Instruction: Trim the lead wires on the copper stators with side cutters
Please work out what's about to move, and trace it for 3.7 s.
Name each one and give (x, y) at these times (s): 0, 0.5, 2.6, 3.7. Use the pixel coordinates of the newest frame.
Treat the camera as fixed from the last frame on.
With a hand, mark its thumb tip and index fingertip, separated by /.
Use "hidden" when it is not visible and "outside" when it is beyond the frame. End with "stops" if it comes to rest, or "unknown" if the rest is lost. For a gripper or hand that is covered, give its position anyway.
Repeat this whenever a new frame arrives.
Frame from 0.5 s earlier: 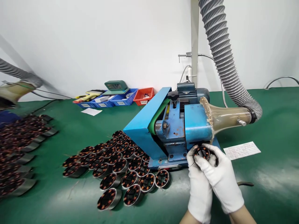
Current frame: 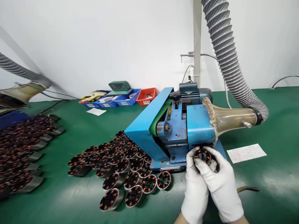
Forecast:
copper-wound stator: (203, 158) (207, 187) (202, 195) (215, 195)
left hand: (208, 158)/(195, 153) (219, 196)/(203, 170) unknown
right hand: (198, 160)/(202, 150) (212, 186)/(207, 179) outside outside

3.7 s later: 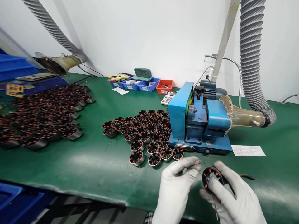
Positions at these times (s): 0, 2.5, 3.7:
copper-wound stator: (212, 179) (72, 139) (72, 139)
copper-wound stator: (137, 158) (177, 189) (215, 145)
left hand: (198, 163)/(196, 161) (180, 200)/(178, 190) (214, 143)/(210, 138)
right hand: (210, 189)/(208, 177) (198, 173)/(194, 177) (207, 145)/(212, 137)

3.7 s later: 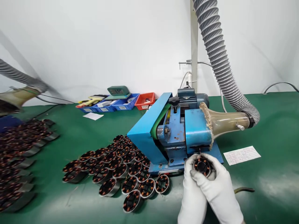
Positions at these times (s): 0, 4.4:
yellow-handled side cutters: (239, 191) (240, 201)
copper-wound stator: (202, 167) outside
left hand: (201, 165)/(196, 157) (203, 217)/(211, 210)
right hand: (192, 172)/(198, 157) (236, 205)/(225, 194)

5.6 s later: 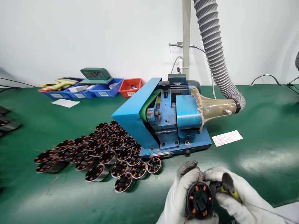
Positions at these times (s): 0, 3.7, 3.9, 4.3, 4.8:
yellow-handled side cutters: (231, 190) hidden (221, 164) stops
copper-wound stator: (200, 200) (199, 201) (195, 177) (191, 148) (190, 140)
left hand: (195, 189)/(195, 174) (198, 186)/(198, 183) unknown
right hand: (219, 195)/(207, 182) (203, 159)/(202, 167) (218, 153)/(210, 147) (185, 153)/(189, 139) (185, 140)/(189, 135)

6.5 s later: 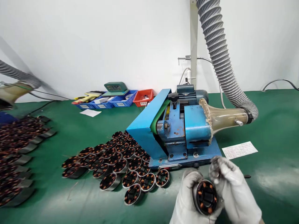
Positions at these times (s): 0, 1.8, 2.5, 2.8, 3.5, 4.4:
copper-wound stator: (206, 197) outside (0, 212) stops
copper-wound stator: (133, 194) (133, 194) (133, 194) (161, 214) (199, 207) (203, 152)
right hand: (220, 159)/(218, 158) outside/(190, 221) unknown

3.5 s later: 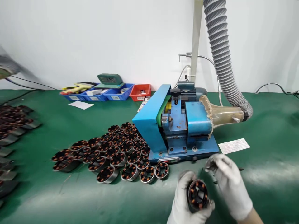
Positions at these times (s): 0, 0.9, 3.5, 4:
yellow-handled side cutters: (222, 175) (222, 175) (225, 173) (231, 185)
copper-wound stator: (198, 195) (202, 146) (209, 200) hidden
left hand: (203, 201)/(194, 176) (203, 152)/(198, 145) (216, 201)/(208, 176) unknown
right hand: (216, 162)/(212, 163) (197, 152)/(199, 144) (220, 178)/(218, 164) (228, 182)/(219, 176)

